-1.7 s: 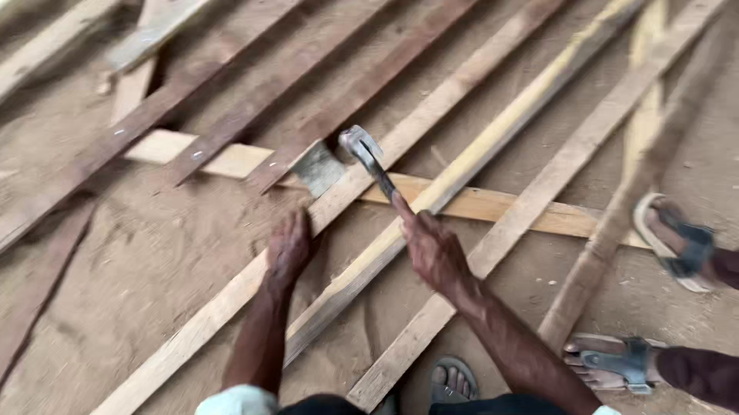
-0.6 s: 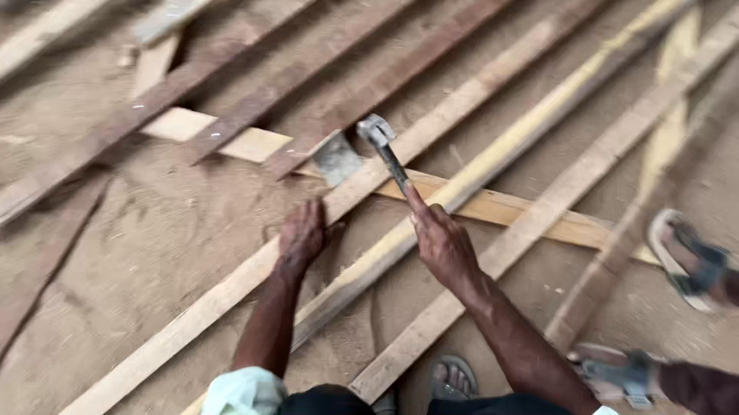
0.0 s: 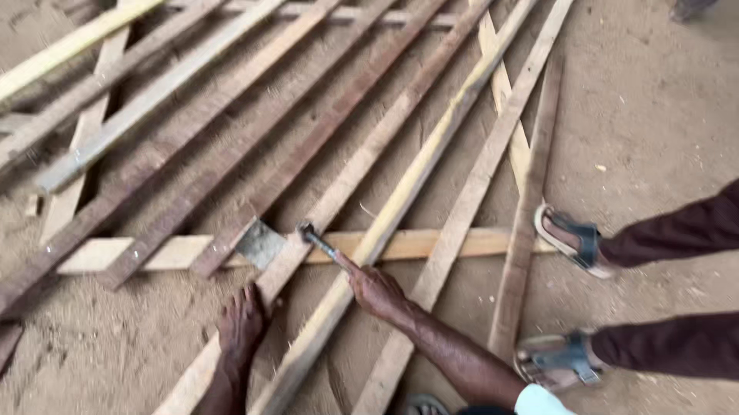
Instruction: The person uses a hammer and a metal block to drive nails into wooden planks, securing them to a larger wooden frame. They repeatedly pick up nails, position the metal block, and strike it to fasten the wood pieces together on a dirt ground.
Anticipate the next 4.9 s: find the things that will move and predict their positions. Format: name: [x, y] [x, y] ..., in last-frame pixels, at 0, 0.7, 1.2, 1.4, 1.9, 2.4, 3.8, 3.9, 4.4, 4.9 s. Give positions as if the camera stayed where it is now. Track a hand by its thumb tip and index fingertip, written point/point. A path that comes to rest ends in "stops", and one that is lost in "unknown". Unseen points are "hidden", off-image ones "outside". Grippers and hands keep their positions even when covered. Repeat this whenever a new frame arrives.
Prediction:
claw hammer: [324, 247] [389, 289] [364, 259] [380, 277] [382, 276] [388, 272] [345, 249] [311, 251] [319, 227] [323, 237]
steel nail: hidden outside outside [487, 203] [279, 253] [289, 252] hidden hidden hidden hidden
left hand: [282, 296]/[253, 274] [712, 118]/[687, 39] outside [400, 142]/[398, 132] [267, 268]/[266, 261] [287, 259]/[286, 258] [279, 288]/[248, 272] [281, 289]/[250, 269] [285, 292]/[254, 273] [282, 293]/[249, 277]
right hand: [356, 285]/[348, 254] [389, 297]/[388, 270] [393, 297]/[389, 268] [395, 301]/[392, 272] [395, 303]/[391, 273] [402, 308]/[398, 280] [348, 276]/[334, 248] [341, 276]/[328, 249] [350, 279]/[337, 254] [348, 280]/[336, 253]

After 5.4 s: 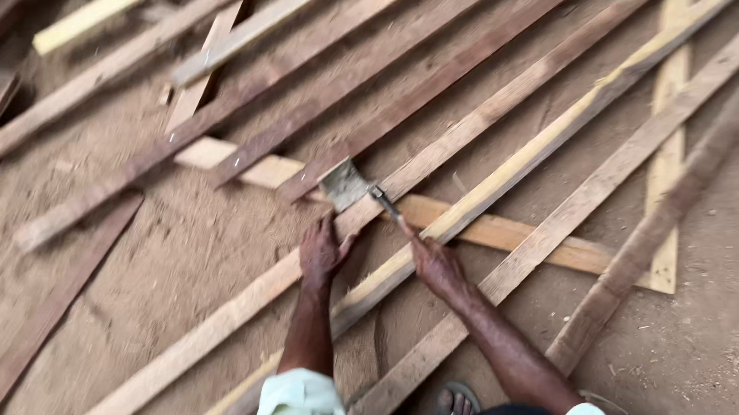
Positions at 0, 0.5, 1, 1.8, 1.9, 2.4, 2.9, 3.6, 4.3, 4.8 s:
claw hammer: [389, 207] [496, 310] [493, 302] [481, 306] [487, 301] [475, 277] [479, 271] [479, 274] [479, 276] [470, 263]
small grey square block: [343, 184] [344, 188] [344, 187] [409, 216] [412, 215] [411, 211] [419, 209] stops
steel nail: hidden hidden hidden hidden hidden hidden outside outside [423, 218] [441, 215]
left hand: [354, 236]/[330, 212] [345, 195]/[320, 197] [331, 190]/[320, 202] [404, 220]/[396, 237] [406, 219]/[396, 236] [400, 219]/[395, 240] outside outside [428, 216]/[428, 211] [445, 224]/[442, 218]
right hand: [413, 247]/[408, 214] [496, 347]/[504, 317] [491, 345]/[498, 318] [485, 342]/[493, 310] [487, 336]/[496, 303] [476, 309]/[486, 279] [476, 299]/[481, 272] [481, 305]/[488, 278] [479, 303]/[488, 276] [487, 308]/[487, 277]

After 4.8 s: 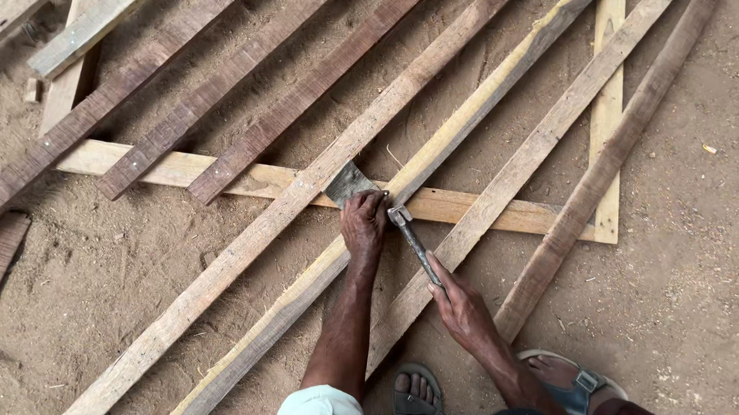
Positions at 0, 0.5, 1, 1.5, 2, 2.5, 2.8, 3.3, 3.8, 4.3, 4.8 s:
claw hammer: [416, 244] [422, 211] [480, 256] [411, 209] [421, 183] [435, 206] [423, 223] [427, 232] [432, 232] [447, 233] [432, 219]
steel nail: hidden hidden hidden hidden hidden hidden hidden outside outside [382, 204] [402, 204]
left hand: [388, 203]/[384, 198] [390, 206]/[386, 199] [387, 241]/[355, 207] [387, 234]/[359, 201] [380, 236]/[354, 206] [383, 239]/[357, 208] [384, 238]/[356, 206] outside outside [383, 203]/[383, 197] [397, 209]/[396, 203]
right hand: [434, 290]/[434, 257] [439, 267]/[441, 235] [466, 289]/[469, 261] [432, 253]/[434, 220] [437, 254]/[439, 223] [442, 267]/[445, 237] [433, 268]/[443, 232] [471, 298]/[484, 258] [494, 294]/[504, 254] [450, 272]/[458, 237] [445, 270]/[446, 239]

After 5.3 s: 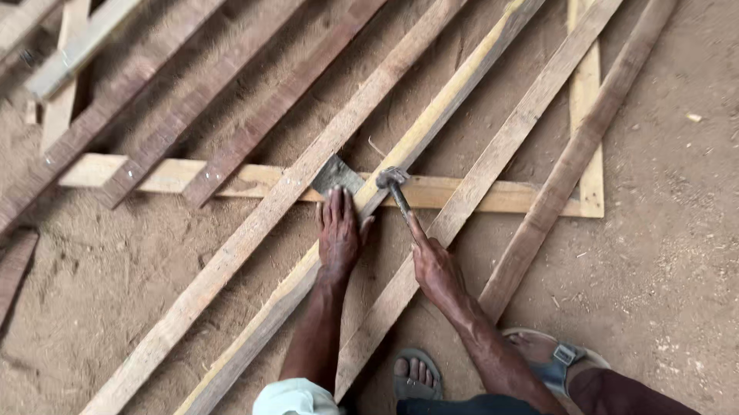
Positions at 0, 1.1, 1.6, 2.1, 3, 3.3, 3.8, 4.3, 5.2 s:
claw hammer: [401, 201] [423, 207] [401, 195] [404, 187] [483, 289] [469, 255] [485, 270] [477, 259] [512, 295]
small grey square block: [337, 178] [337, 178] [337, 178] [337, 178] [333, 182] [340, 169] [412, 199] stops
long pale wooden plank: [476, 184] [476, 184] [476, 184] [476, 184] [476, 184] [476, 184] [476, 184] [479, 199] [488, 199]
left hand: [374, 219]/[344, 188] [375, 216]/[349, 187] [373, 218]/[345, 189] [368, 222]/[341, 193] [328, 188]/[314, 194] [345, 189]/[340, 194] [403, 211]/[403, 217] [425, 270]/[395, 235] [483, 236]/[472, 208]
right hand: [422, 254]/[423, 218] [419, 257]/[422, 224] [416, 241]/[420, 204] [422, 252]/[427, 222] [476, 331]/[488, 304] [464, 304]/[474, 275] [483, 307]/[494, 279] [474, 291]/[483, 260] [504, 333]/[509, 299]

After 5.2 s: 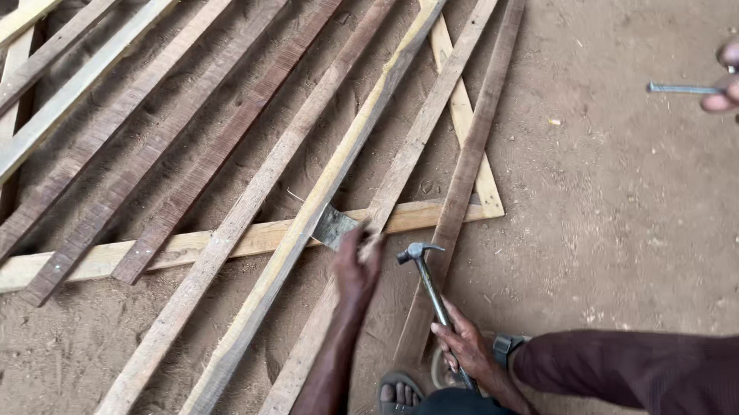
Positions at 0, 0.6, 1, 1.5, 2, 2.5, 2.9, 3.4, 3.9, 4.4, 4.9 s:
claw hammer: [431, 288] [430, 287] [425, 294] [432, 285] [415, 234] [400, 237] [432, 248] [386, 223] [386, 203] [397, 221] [390, 238]
steel nail: [684, 89] [635, 179] [633, 245] [335, 228] [364, 225] [367, 223] hidden hidden hidden hidden hidden
left hand: [383, 240]/[369, 218] [670, 164]/[687, 131] [655, 238]/[676, 216] [338, 226]/[337, 224] [362, 225]/[360, 221] [365, 226]/[362, 221] [371, 270]/[335, 243] [372, 262]/[342, 236] [370, 269]/[339, 241] [368, 265]/[338, 238] [358, 259]/[326, 233]
right hand: [429, 324]/[431, 293] [695, 138]/[670, 130] [581, 238]/[576, 206] [434, 328]/[442, 295] [424, 278]/[428, 244] [419, 265]/[400, 247] [426, 275]/[427, 249] [405, 266]/[401, 235] [409, 260]/[406, 233] [417, 268]/[415, 243] [408, 278]/[405, 248]

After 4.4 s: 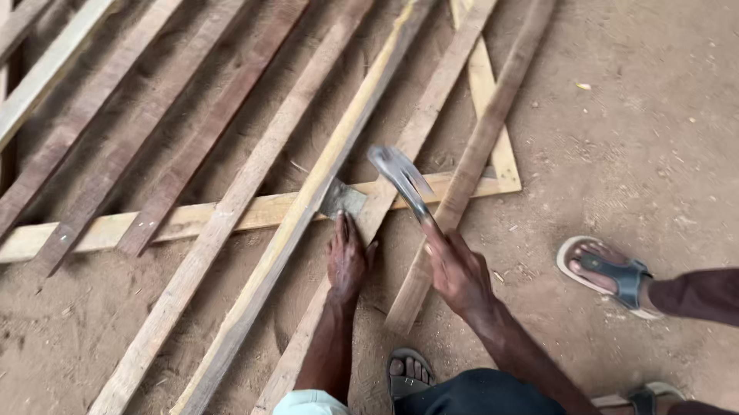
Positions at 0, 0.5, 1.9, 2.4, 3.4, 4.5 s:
claw hammer: [412, 198] [403, 215] [475, 337] [494, 349] [455, 205] [405, 203]
steel nail: hidden hidden hidden outside [389, 190] hidden
left hand: [379, 243]/[349, 214] [369, 237]/[336, 209] outside outside [388, 193]/[387, 188] [383, 225]/[369, 201]
right hand: [432, 249]/[431, 223] [422, 257]/[419, 227] outside [557, 295]/[546, 264] [464, 256]/[472, 220] [430, 242]/[423, 212]

